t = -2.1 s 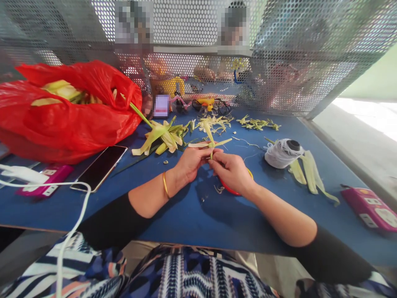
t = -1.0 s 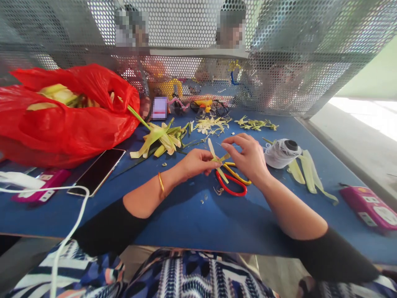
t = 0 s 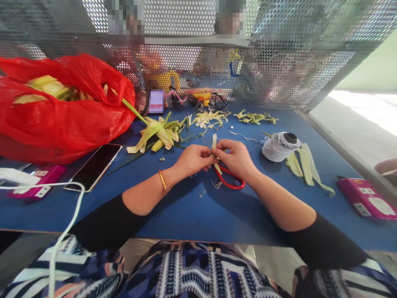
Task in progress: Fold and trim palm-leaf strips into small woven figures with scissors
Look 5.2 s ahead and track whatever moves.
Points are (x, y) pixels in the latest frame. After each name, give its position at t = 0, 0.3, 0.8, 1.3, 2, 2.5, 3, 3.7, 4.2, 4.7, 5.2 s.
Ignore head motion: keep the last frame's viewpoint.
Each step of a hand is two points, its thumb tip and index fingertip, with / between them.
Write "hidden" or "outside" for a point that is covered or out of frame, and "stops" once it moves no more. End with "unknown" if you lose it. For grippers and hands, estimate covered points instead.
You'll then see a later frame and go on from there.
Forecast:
cross-shaped woven leaf figure: (215, 156) (214, 156) (213, 156) (213, 154) (215, 157) (213, 154) (210, 140) (211, 144) stops
left hand: (221, 162)/(215, 163) (222, 165)/(213, 166) (219, 165)/(212, 164) (218, 165)/(211, 166) (222, 166)/(215, 167) (220, 154)/(217, 159) (211, 142)/(212, 142) (214, 140)/(214, 146) (201, 136)/(204, 134) (211, 143)/(207, 142) (206, 130)/(208, 138)
right hand: (216, 152)/(216, 157) (212, 154)/(214, 156) (209, 155)/(212, 153) (209, 155)/(213, 158) (210, 150)/(213, 155) (211, 144)/(221, 151) (214, 142)/(212, 145) (212, 146)/(214, 152) (215, 143)/(219, 149) (212, 146)/(218, 152) (213, 146)/(220, 152)

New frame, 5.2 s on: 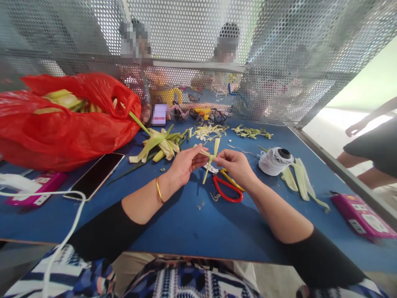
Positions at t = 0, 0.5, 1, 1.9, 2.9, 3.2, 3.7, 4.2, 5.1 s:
cross-shaped woven leaf figure: (213, 157) (212, 158) (212, 155) (204, 155) (203, 154) (202, 154) (204, 162) (203, 161) hidden
wide pale leaf strip: (301, 180) (301, 180) (301, 180) (301, 180) (301, 180) (301, 180) (301, 180) (303, 182) (358, 174)
left hand: (206, 143)/(207, 151) (198, 141)/(203, 150) (210, 159)/(212, 160) (205, 153)/(206, 155) (202, 157)/(204, 154) (200, 157)/(200, 153) (207, 163)/(203, 163) (200, 156)/(192, 163) (226, 160)/(229, 159)
right hand: (212, 159)/(218, 165) (210, 157)/(218, 165) (215, 157)/(214, 161) (215, 158)/(216, 164) (231, 173)/(228, 173) (289, 178)/(284, 180) (300, 171)/(301, 171) (304, 175)/(302, 175) (380, 165)/(381, 160)

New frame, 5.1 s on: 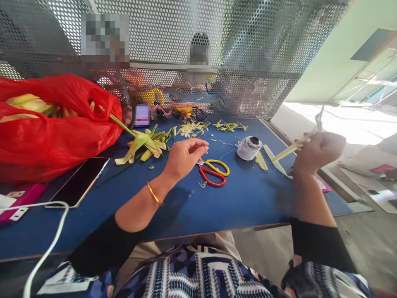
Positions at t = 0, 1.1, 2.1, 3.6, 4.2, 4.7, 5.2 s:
wide pale leaf strip: (297, 146) (193, 144) (192, 149) (186, 143) (198, 151) (201, 151) (183, 143)
left hand: (207, 148)/(210, 147) (197, 145)/(196, 154) (199, 145)/(198, 149) (195, 146)/(192, 151) (198, 156)/(199, 148) (200, 153)/(199, 159) (187, 145)/(186, 148)
right hand: (314, 140)/(314, 136) (200, 141)/(204, 147) (270, 148)/(271, 152) (192, 150)/(197, 153) (200, 152)/(202, 153) (206, 144)/(205, 152) (214, 168)/(209, 162)

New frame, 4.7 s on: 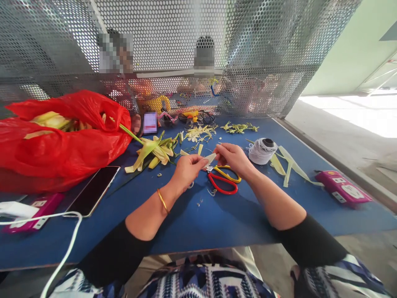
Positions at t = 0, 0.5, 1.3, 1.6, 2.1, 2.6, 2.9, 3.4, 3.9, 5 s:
scissors with red and yellow handles: (220, 176) (220, 174) (249, 173) (230, 157) (232, 155) (230, 157) (227, 165) (235, 170) stops
wide pale leaf strip: (208, 160) (192, 152) (182, 144) (192, 137) (208, 136) (200, 145) (200, 157) (203, 166) (200, 147) (194, 158)
left hand: (208, 159)/(207, 166) (195, 151)/(193, 154) (185, 145)/(186, 148) (194, 139)/(195, 143) (211, 137)/(210, 142) (203, 145)/(204, 144) (200, 156)/(198, 159) (205, 170)/(202, 166) (166, 142)/(163, 143) (201, 162)/(199, 157)
right hand: (214, 149)/(214, 158) (225, 174)/(219, 168) (242, 182)/(228, 170) (218, 164)/(220, 154) (219, 157)/(220, 156) (228, 157)/(232, 154) (218, 155)/(219, 156) (201, 168)/(206, 172) (207, 156)/(213, 156) (207, 168)/(200, 167)

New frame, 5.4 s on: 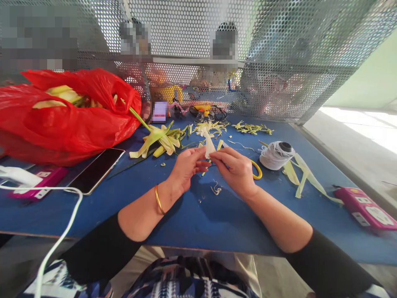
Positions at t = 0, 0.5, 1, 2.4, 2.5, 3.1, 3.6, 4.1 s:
wide pale leaf strip: (209, 144) (205, 142) (210, 136) (207, 135) (207, 136) (207, 140) (203, 152) (205, 144)
left hand: (210, 149)/(204, 151) (212, 152)/(208, 156) (218, 155)/(210, 155) (214, 156)/(212, 155) (215, 156)/(212, 155) (221, 158)/(211, 159) (216, 155)/(210, 154) (214, 158)/(209, 154)
right hand: (213, 157)/(205, 160) (211, 158)/(209, 162) (212, 157)/(216, 161) (214, 155)/(214, 159) (214, 156)/(214, 158) (216, 157)/(221, 152) stops

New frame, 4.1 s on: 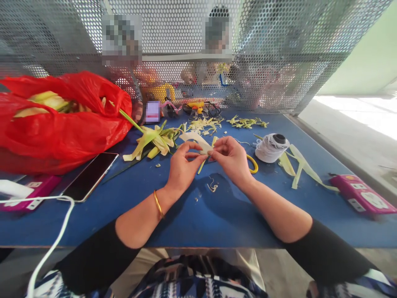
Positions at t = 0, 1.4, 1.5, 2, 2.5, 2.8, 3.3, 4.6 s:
left hand: (208, 155)/(202, 151) (202, 155)/(199, 153) (201, 155)/(200, 153) (199, 155)/(199, 154) (207, 151)/(204, 153) (212, 154)/(205, 154) (203, 152)/(202, 155) (207, 151)/(203, 153)
right hand: (209, 151)/(216, 146) (206, 153)/(203, 158) (206, 154)/(203, 157) (205, 154)/(203, 158) (208, 152)/(209, 154) (210, 154)/(211, 153) (207, 153)/(206, 156) (209, 152)/(207, 154)

